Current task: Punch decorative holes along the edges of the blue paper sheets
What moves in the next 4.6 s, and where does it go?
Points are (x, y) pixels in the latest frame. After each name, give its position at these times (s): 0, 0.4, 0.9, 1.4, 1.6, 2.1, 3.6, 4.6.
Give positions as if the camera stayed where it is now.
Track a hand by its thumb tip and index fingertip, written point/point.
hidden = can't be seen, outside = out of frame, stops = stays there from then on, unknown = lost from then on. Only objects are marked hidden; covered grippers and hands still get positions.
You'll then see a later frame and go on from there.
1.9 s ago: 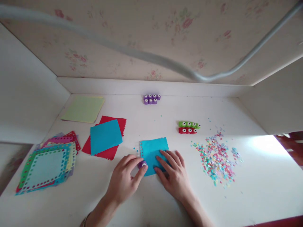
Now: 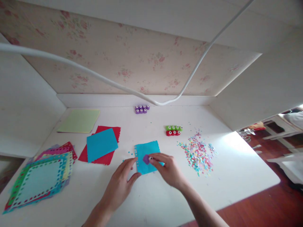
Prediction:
purple craft punch: (147, 160) (183, 123) (179, 124) stops
purple craft punch: (145, 111) (145, 111) (145, 111) (145, 111) (145, 111) (145, 111) (147, 116) (137, 157)
left hand: (138, 172)/(137, 159) (136, 170)/(138, 163) (135, 169)/(138, 164) (135, 169)/(138, 164) (135, 169)/(138, 164) (135, 169)/(139, 165) (133, 170)/(140, 162) (124, 158)/(127, 154)
right hand: (152, 160)/(147, 159) (184, 121)/(184, 121) (183, 122)/(183, 122) (182, 129)/(181, 128) (182, 128)/(182, 127) (168, 139)/(165, 138) (148, 120)/(148, 114) (140, 158)/(137, 153)

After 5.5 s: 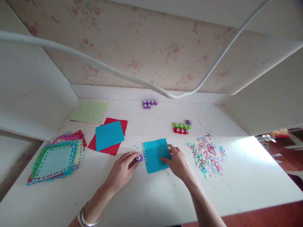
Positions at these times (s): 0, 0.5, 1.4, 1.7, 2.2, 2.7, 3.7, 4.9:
blue paper sheet with punched edge: (157, 155) (159, 154) (154, 148) (152, 149) stops
left hand: (138, 162)/(141, 155) (138, 161)/(141, 154) (138, 162)/(140, 154) (138, 163)/(141, 154) (138, 163)/(141, 157) (138, 163)/(141, 157) (138, 164)/(141, 156) (136, 157)/(135, 159)
right hand: (164, 158)/(166, 147) (165, 154)/(169, 142) (160, 151)/(164, 141) (158, 155)/(163, 141) (154, 161)/(152, 151) stops

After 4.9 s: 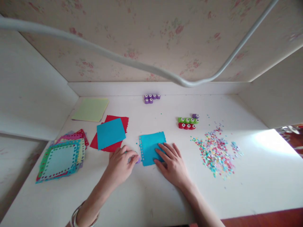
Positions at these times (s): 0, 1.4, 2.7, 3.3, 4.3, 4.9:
blue paper sheet with punched edge: (153, 148) (153, 148) (153, 148) (153, 148) (158, 144) (158, 142)
purple craft punch: (138, 160) (193, 113) (190, 116) stops
purple craft punch: (151, 101) (151, 101) (151, 106) (137, 153) (138, 155) (139, 154)
left hand: (137, 155)/(137, 157) (134, 156)/(139, 154) (129, 155)/(135, 155) (138, 157)/(139, 148) (138, 158)/(140, 151) (138, 158)/(140, 151)
right hand: (157, 160)/(155, 150) (195, 111)/(196, 111) (151, 106)/(150, 104) (154, 148)/(156, 136) (163, 148)/(163, 150) (163, 147)/(163, 148)

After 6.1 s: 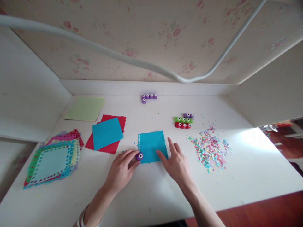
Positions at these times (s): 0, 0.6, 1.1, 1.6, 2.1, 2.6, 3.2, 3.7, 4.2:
purple craft punch: (139, 157) (139, 159) (139, 158) (138, 155) (138, 158) (129, 161) (140, 170) (175, 126) hidden
left hand: (139, 161)/(139, 152) (137, 163)/(140, 155) (137, 163)/(139, 155) (139, 158)/(139, 152) (142, 154)/(139, 159) (130, 157)/(130, 157) (139, 172)/(141, 158) (141, 168)/(142, 157) (139, 166)/(142, 160)
right hand: (160, 150)/(167, 138) (155, 155)/(153, 145) (155, 155)/(153, 145) (155, 155)/(153, 145) (155, 155)/(153, 145) (155, 155)/(153, 146) (146, 176)/(139, 166) (177, 126)/(175, 124) (182, 113)/(183, 114)

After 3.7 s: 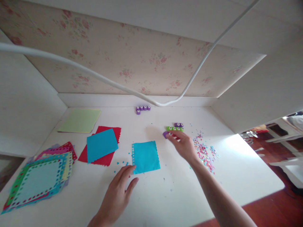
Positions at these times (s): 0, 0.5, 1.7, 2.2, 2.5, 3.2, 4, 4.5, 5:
blue paper sheet with punched edge: (146, 157) (146, 157) (146, 157) (146, 156) (151, 157) (153, 155) (154, 165) stops
purple craft punch: (166, 135) hidden (173, 125) stops
purple craft punch: (138, 112) (138, 112) (127, 150) (130, 166) stops
left hand: (136, 178)/(136, 167) (134, 176)/(136, 170) (126, 170)/(125, 163) (132, 170)/(133, 161) (128, 172)/(131, 163) (131, 171)/(132, 161) (132, 170)/(133, 161) (131, 170)/(131, 162) (131, 170)/(130, 162)
right hand: (168, 135)/(166, 134) (172, 123)/(173, 124) (127, 152)/(121, 146) (155, 161)/(161, 145) (158, 163)/(160, 150) (154, 149)/(156, 137) (161, 157)/(159, 160) (160, 158)/(157, 161) (160, 158)/(158, 163)

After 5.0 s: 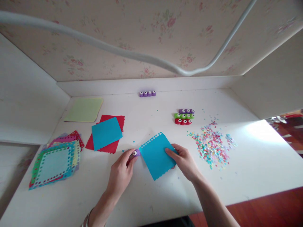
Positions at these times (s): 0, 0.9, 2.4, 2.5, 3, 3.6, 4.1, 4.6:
blue paper sheet with punched edge: (158, 155) (159, 157) (153, 161) stops
left hand: (136, 158)/(135, 151) (136, 158)/(136, 150) (136, 158)/(137, 149) (136, 158)/(137, 149) (138, 152)/(138, 147) (140, 148)/(138, 154) stops
right hand: (166, 148)/(164, 152) (166, 150)/(165, 153) (159, 161)/(155, 151) (159, 161)/(155, 151) (158, 162)/(155, 151) (158, 162)/(155, 151) stops

